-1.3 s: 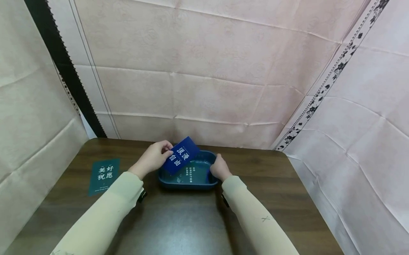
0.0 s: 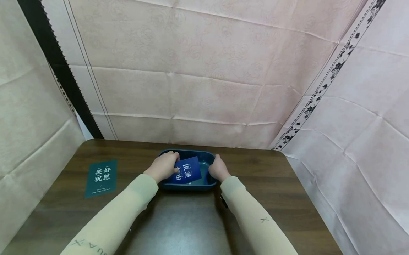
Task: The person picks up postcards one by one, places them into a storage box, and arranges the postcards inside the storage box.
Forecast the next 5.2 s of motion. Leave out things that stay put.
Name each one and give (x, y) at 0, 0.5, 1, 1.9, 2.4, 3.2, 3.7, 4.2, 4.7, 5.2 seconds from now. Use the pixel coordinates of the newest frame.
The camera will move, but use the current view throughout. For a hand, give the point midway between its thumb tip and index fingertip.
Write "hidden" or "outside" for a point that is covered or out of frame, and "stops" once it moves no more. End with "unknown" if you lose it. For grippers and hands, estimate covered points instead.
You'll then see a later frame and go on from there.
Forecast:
left hand: (178, 167) (177, 167) (178, 169) (177, 172) (178, 169) (150, 148) (119, 158) (101, 169) (96, 173) (95, 174)

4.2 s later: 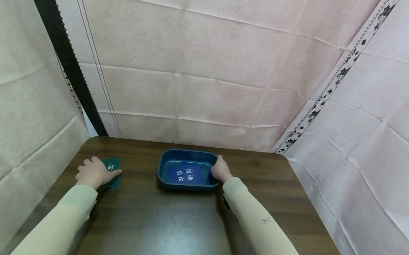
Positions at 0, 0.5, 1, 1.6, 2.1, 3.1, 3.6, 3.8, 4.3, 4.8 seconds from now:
green postcard with large white characters: (109, 174) (108, 174) (109, 174) (108, 175) (109, 177) (109, 178) (110, 178) (112, 179) (118, 175) (141, 159)
left hand: (105, 166) (101, 170) (100, 170) (100, 172) (101, 173) (100, 174) (101, 173) (102, 172) (109, 164) (133, 148)

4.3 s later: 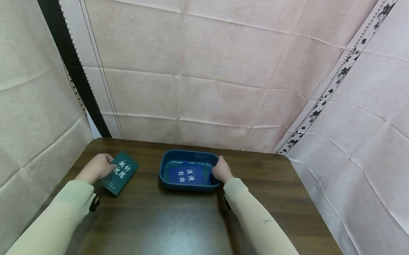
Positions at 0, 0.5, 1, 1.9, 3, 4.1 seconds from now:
green postcard with large white characters: (119, 174) (140, 158) (171, 147) (187, 166) (189, 176) (189, 176)
left hand: (112, 164) (135, 148) (164, 142) (184, 161) (187, 170) (181, 173)

